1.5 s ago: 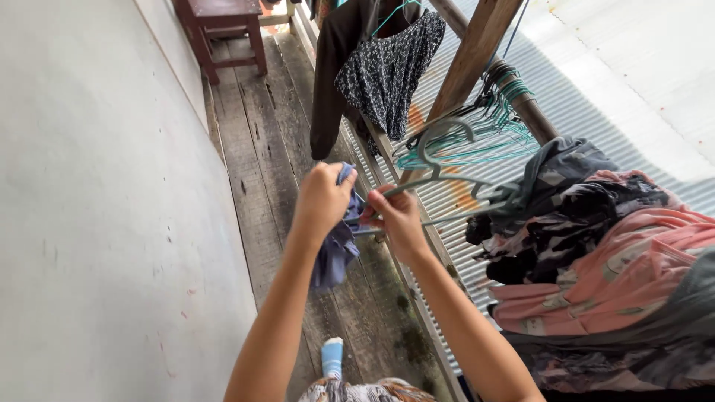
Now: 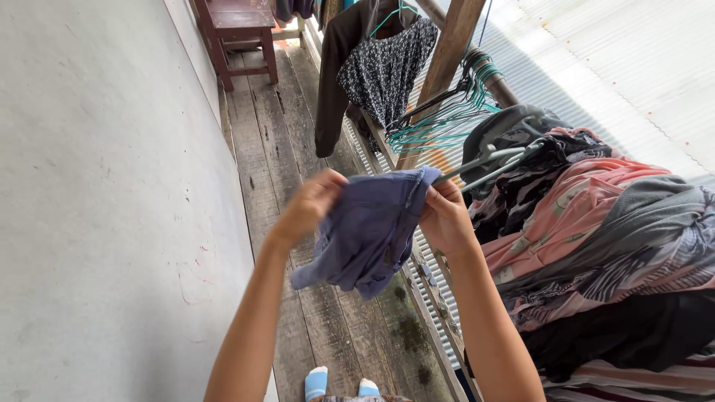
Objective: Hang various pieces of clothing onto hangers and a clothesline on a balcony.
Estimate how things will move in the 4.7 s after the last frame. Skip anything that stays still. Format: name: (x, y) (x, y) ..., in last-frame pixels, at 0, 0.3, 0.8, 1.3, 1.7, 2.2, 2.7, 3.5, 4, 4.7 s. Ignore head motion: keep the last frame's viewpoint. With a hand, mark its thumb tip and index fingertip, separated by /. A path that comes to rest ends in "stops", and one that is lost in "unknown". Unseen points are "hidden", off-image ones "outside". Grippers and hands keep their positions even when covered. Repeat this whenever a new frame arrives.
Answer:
blue-purple shirt: (366, 232) (349, 225) (345, 246) (335, 243) (327, 251) (335, 247) (342, 239) (361, 245) (345, 241) (346, 244)
gray-green plastic hanger: (475, 168) (477, 159) (443, 163) (426, 143) (427, 141) (354, 172) (378, 169) (339, 179) (332, 189) (345, 179)
left hand: (346, 198)/(355, 203) (319, 164)/(321, 167) (353, 198)/(348, 161) (358, 183)/(337, 175) (352, 184)/(328, 176) (291, 211)/(278, 210) (310, 192)/(302, 191) (330, 194)/(325, 180) (320, 196)/(320, 185) (338, 190)/(335, 178)
right hand: (427, 185)/(420, 176) (411, 172)/(407, 165) (374, 173)/(370, 172) (401, 194)/(392, 182) (356, 241)/(353, 240) (420, 194)/(410, 181) (457, 173)/(443, 173) (444, 177)/(434, 181) (455, 188)/(446, 178) (436, 169)/(431, 142)

